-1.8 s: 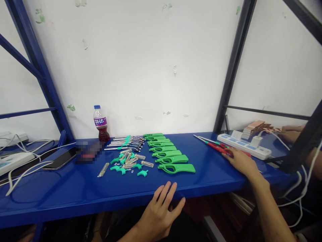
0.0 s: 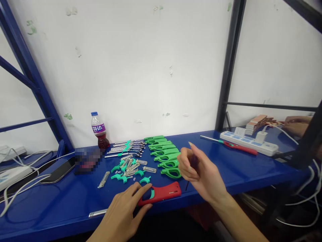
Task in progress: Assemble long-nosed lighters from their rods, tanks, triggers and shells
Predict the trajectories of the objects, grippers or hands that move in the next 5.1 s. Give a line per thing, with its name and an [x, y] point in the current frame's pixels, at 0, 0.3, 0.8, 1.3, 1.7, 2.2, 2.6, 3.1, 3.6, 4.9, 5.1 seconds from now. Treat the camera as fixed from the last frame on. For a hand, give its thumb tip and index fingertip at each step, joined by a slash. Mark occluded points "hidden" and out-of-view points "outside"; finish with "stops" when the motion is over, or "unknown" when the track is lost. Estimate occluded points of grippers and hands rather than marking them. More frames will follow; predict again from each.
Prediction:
small dark-handled screwdriver: [193, 166] [183, 167] [185, 166] [174, 179] [175, 164] [176, 165] [175, 161] [178, 166] [181, 165] stops
right hand: [189, 143]/[189, 168] [179, 150]/[180, 171] [184, 150]/[182, 173] [169, 161]/[169, 167] [167, 160]/[171, 156] [178, 159]/[169, 154] [174, 161]/[169, 153] [181, 161]/[174, 158] [174, 162]/[176, 160] stops

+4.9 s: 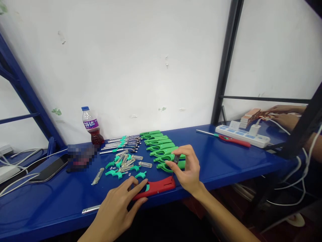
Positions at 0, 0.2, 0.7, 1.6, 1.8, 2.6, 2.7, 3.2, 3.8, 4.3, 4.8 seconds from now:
right hand: [168, 159]/[173, 154] [168, 159]/[173, 154] [170, 159]/[171, 154] [175, 157]/[170, 148] [173, 161]/[171, 154] [172, 161]/[172, 153] [171, 162]/[173, 155] [174, 160]/[173, 152] [176, 161]/[172, 154] [171, 161]/[171, 154] [168, 160]/[169, 149]

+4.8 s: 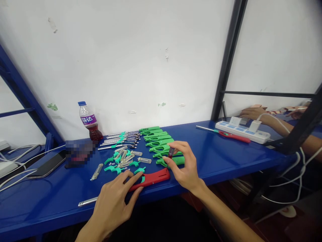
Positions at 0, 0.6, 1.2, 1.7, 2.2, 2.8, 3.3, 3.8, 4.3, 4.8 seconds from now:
small dark-handled screwdriver: [171, 154] [171, 153] [171, 153] [170, 153] [169, 151] [168, 152] [183, 151] [175, 165] [172, 162] [176, 155]
right hand: [168, 156]/[168, 145] [171, 156]/[169, 145] [169, 156]/[169, 144] [170, 157]/[169, 145] [169, 156]/[169, 144] [169, 157]/[167, 143] [174, 150]/[168, 147] [166, 168]/[168, 169] [165, 164]/[167, 168] [164, 156]/[165, 160]

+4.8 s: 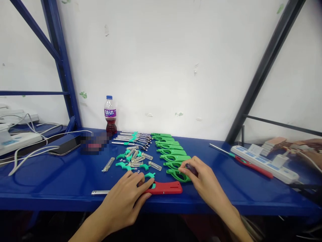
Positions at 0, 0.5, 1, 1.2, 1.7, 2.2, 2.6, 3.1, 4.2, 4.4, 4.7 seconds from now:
red long-nosed lighter: [160, 188] [160, 188] [160, 188] [161, 187] [185, 213] [168, 197] [160, 192] [155, 188] [168, 192] stops
small dark-handled screwdriver: [192, 169] [171, 160] [154, 153] [170, 173] [206, 203] [195, 205] [171, 197] [165, 196] [217, 169] [226, 164] [195, 192]
red half shell cover: hidden hidden hidden hidden hidden hidden hidden hidden [209, 163] [211, 164] [227, 172]
left hand: [147, 191]/[155, 181] [147, 192]/[156, 181] [147, 193]/[153, 179] [149, 194]/[152, 178] [151, 209]/[162, 197] [148, 196]/[152, 196] [147, 192]/[156, 188] [147, 189]/[152, 189] [157, 186]/[161, 186] [159, 185]/[160, 189] [157, 186]/[160, 189]
right hand: [179, 167]/[179, 171] [147, 155]/[149, 152] [147, 156]/[156, 161] [158, 175]/[168, 181] [194, 227]/[190, 211] [184, 203]/[172, 192] [158, 204]/[161, 188] [155, 192]/[161, 188] [210, 158]/[214, 161] [209, 159]/[216, 169] [185, 188]/[178, 178]

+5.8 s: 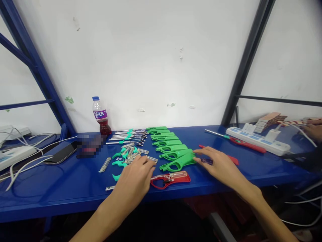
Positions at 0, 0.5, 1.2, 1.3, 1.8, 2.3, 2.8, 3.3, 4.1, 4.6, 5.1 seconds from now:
small dark-handled screwdriver: [206, 161] [206, 163] [206, 164] [206, 164] [209, 167] [208, 164] [203, 166] [216, 144] [193, 124] [189, 175] [188, 173]
green lighter shell: [180, 161] [182, 162] [184, 162] [184, 163] [190, 162] [189, 165] [187, 164] [197, 141] [179, 129] stops
left hand: [150, 165]/[154, 168] [166, 169]/[168, 165] [165, 166]/[169, 164] [165, 166]/[169, 165] [166, 160]/[172, 157] [166, 162]/[172, 159] [167, 164]/[172, 161] [159, 167]/[164, 165] [147, 189]/[159, 182] [162, 175]/[170, 177] [159, 173]/[166, 175]
right hand: [196, 158]/[193, 153] [196, 160]/[192, 155] [193, 166]/[192, 158] [193, 166]/[191, 158] [196, 169]/[194, 159] [197, 163]/[194, 161] [192, 168]/[190, 160] [204, 147]/[202, 140] [185, 128]/[185, 130] [180, 174]/[173, 173] [190, 173]/[175, 169]

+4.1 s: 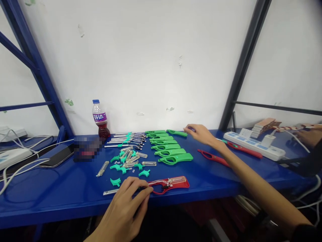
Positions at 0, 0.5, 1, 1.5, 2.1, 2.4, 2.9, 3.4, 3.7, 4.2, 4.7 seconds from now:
small dark-handled screwdriver: [192, 128] [188, 179] [187, 178] [188, 180] [194, 177] [191, 181] [189, 184] [191, 183] [192, 174] [188, 177] [190, 185]
clear fuel tank: [177, 180] [176, 180] [175, 175] [175, 174] [178, 169] [175, 170] [172, 176] [173, 178] [175, 167] [172, 172] [172, 171]
left hand: [146, 194]/[159, 186] [161, 179]/[170, 182] [158, 177]/[165, 179] [156, 177]/[164, 179] [154, 175]/[162, 177] [161, 177]/[165, 170] [160, 179]/[165, 176] [157, 180]/[165, 180] [146, 170]/[149, 172] [133, 166]/[136, 169] [139, 180]/[143, 179]
right hand: [184, 133]/[185, 134] [179, 178]/[172, 177] [189, 178]/[174, 174] [190, 179]/[177, 175] [183, 170]/[176, 168] [179, 173]/[172, 169] [176, 178]/[168, 174] [178, 177]/[170, 175] [180, 168]/[174, 164] [177, 169]/[174, 171] [175, 184]/[176, 179]

